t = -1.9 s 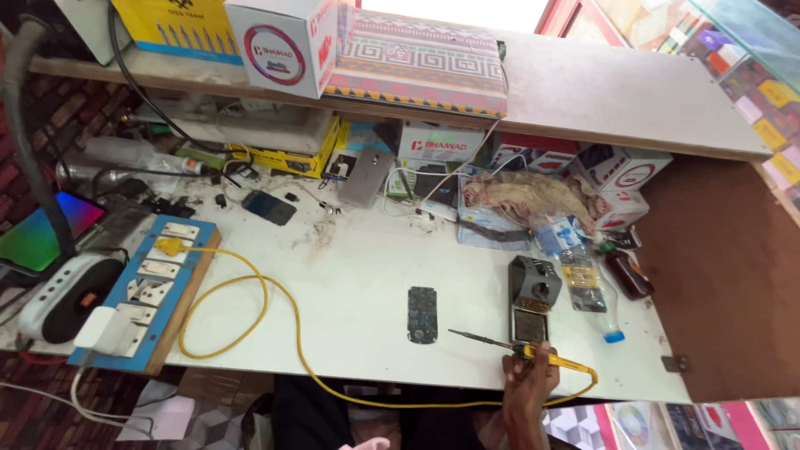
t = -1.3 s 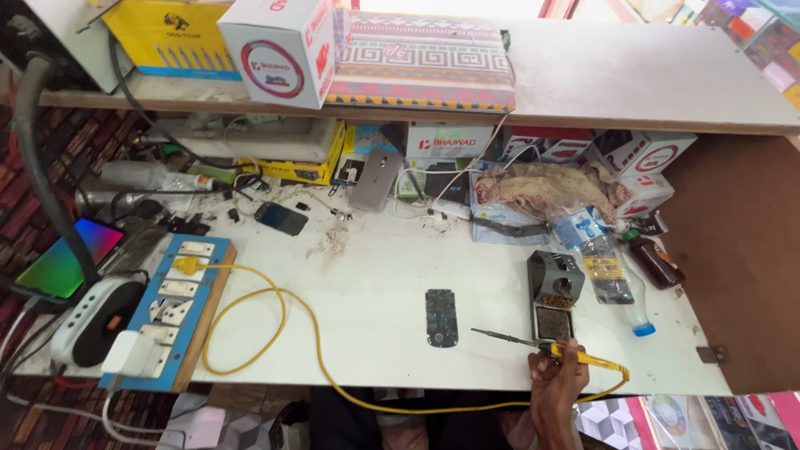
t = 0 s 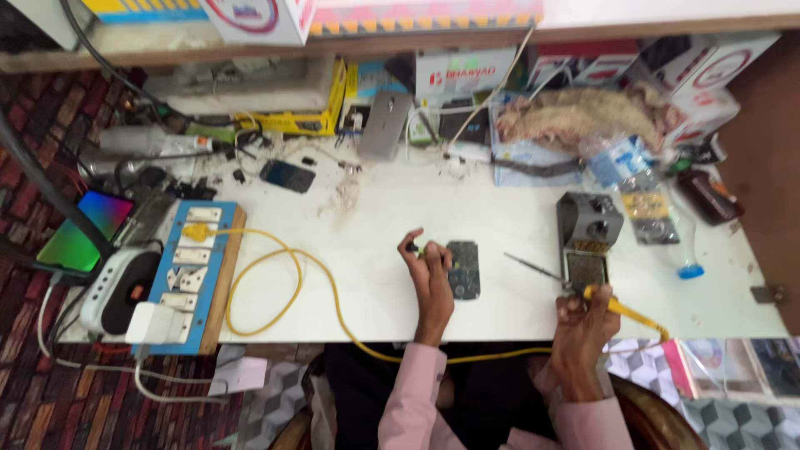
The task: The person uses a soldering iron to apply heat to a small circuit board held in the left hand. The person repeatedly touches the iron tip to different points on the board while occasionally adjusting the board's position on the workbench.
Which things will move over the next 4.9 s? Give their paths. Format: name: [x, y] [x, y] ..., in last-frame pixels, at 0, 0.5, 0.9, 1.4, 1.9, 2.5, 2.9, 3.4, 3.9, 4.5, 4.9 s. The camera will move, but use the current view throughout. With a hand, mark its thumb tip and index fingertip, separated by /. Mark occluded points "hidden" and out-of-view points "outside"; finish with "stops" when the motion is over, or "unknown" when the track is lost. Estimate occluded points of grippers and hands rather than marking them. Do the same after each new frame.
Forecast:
yellow soldering iron: [590, 294] [590, 296] [577, 285] [562, 269] [558, 272] [562, 271] [569, 276] [567, 277] [553, 277] [548, 276] [548, 267]
small circuit board: [464, 270] [464, 270] [446, 269] [459, 272] [453, 278] [450, 269] [445, 267] [449, 270] stops
black and green screwdriver: [422, 254] [431, 242] [403, 249] [415, 246] [420, 251] [415, 249] [411, 245] [418, 259] [412, 242] [419, 239] [423, 239]
left hand: [432, 244]/[429, 232] [430, 232]/[427, 223] [404, 237]/[403, 230] [421, 237]/[427, 233] [428, 240]/[435, 245] [421, 239]/[429, 250] [414, 237]/[424, 245] [420, 247]/[431, 250] [419, 236]/[428, 241] [429, 233]/[434, 238] [430, 236]/[435, 240]
right hand: [609, 287]/[591, 293] [610, 292]/[589, 296] [593, 275]/[582, 286] [581, 261]/[562, 262] [570, 258]/[558, 270] [580, 259]/[565, 268] [583, 261]/[571, 271] [584, 262]/[571, 277] [565, 265]/[555, 275] [561, 263]/[552, 274] [561, 256]/[547, 264]

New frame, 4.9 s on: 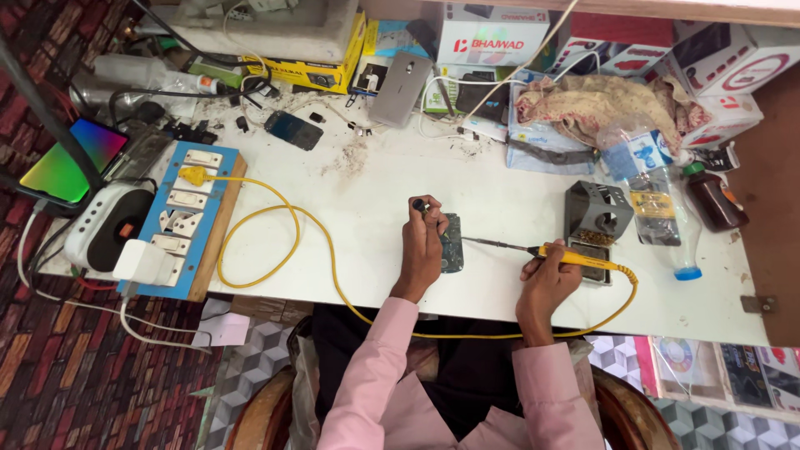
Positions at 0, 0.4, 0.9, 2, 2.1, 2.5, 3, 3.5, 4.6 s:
black and green screwdriver: [424, 209] [421, 209] [421, 211] [422, 211] [423, 212] [423, 211] [424, 243] [411, 240] [400, 237]
left hand: [432, 206]/[436, 211] [429, 206]/[433, 212] [430, 206]/[434, 213] [432, 206]/[434, 212] [432, 206]/[434, 214] [432, 206]/[435, 212] [433, 235]/[436, 231] [414, 231]/[419, 221] [396, 229]/[405, 219]
right hand: [559, 241]/[544, 249] [559, 242]/[543, 248] [559, 244]/[547, 251] [564, 245]/[548, 252] [559, 243]/[547, 251] [556, 247]/[546, 255] [559, 246]/[550, 255] [567, 252]/[556, 258] [568, 255]/[554, 263]

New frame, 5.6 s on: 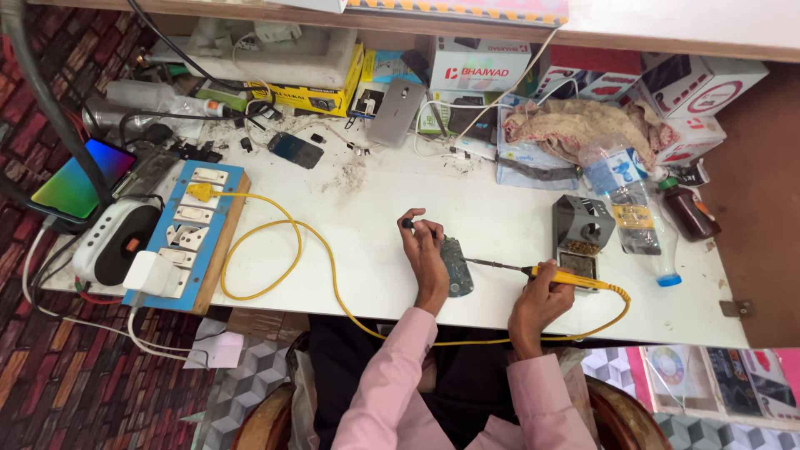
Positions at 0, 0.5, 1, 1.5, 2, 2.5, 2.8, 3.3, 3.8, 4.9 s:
black and green screwdriver: [416, 228] [404, 222] [418, 235] [418, 228] [429, 229] [453, 237] [460, 245] [445, 232] stops
left hand: [417, 220]/[426, 214] [405, 214]/[417, 210] [420, 223]/[430, 222] [426, 225]/[436, 224] [444, 228]/[446, 223] [468, 243]/[455, 209] [470, 250]/[475, 220] [460, 236]/[450, 213] [461, 232]/[458, 213] [454, 230]/[456, 211]

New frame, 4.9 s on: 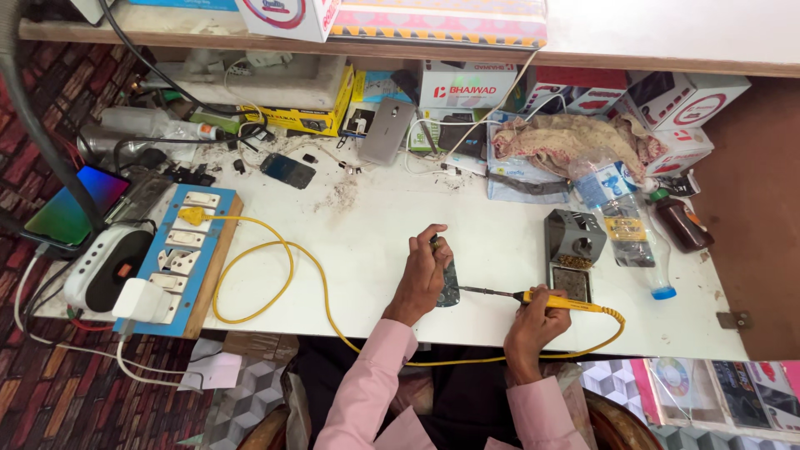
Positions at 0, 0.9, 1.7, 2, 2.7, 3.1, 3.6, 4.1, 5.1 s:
yellow soldering iron: [528, 296] [536, 282] stops
left hand: [444, 249]/[446, 230] [441, 249]/[434, 238] [442, 249]/[433, 241] stops
right hand: [543, 287]/[534, 297] [551, 269]/[537, 282] [551, 271]/[538, 283] [549, 268]/[536, 281] [551, 269]/[536, 281] [551, 269]/[535, 279] [551, 268]/[534, 278] [548, 268]/[531, 276] [544, 271]/[531, 281]

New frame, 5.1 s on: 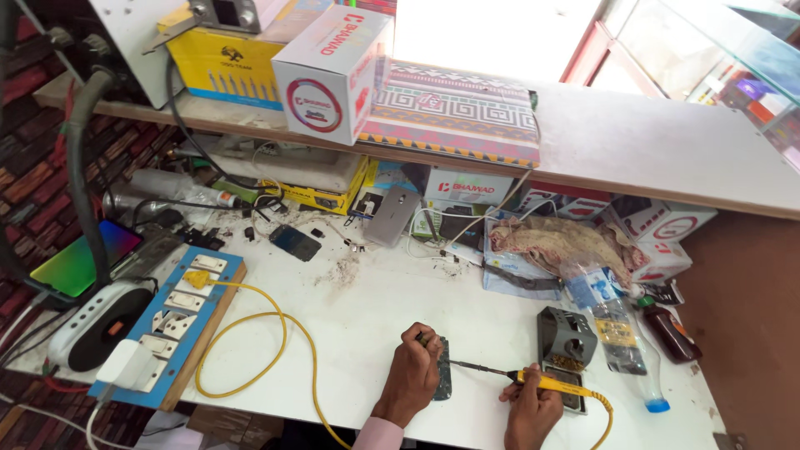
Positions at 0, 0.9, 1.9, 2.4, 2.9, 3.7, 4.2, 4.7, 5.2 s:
yellow soldering iron: [522, 376] [534, 382] [545, 396] [535, 394] [535, 392] [531, 382] stops
black and green screwdriver: [424, 340] [403, 330] [404, 328] [410, 326] [416, 329] [425, 336] stops
left hand: [435, 338]/[426, 332] [421, 329]/[414, 324] [408, 315]/[401, 307] [422, 322]/[416, 313] [431, 329]/[425, 321] [436, 340]/[435, 333] [437, 342]/[435, 336] [432, 343]/[424, 329] [433, 344]/[425, 330]
right hand: [534, 365]/[521, 374] [552, 374]/[537, 381] [565, 386]/[548, 395] [554, 383]/[542, 394] [552, 380]/[541, 395] [549, 372]/[536, 384] [545, 370]/[532, 382] stops

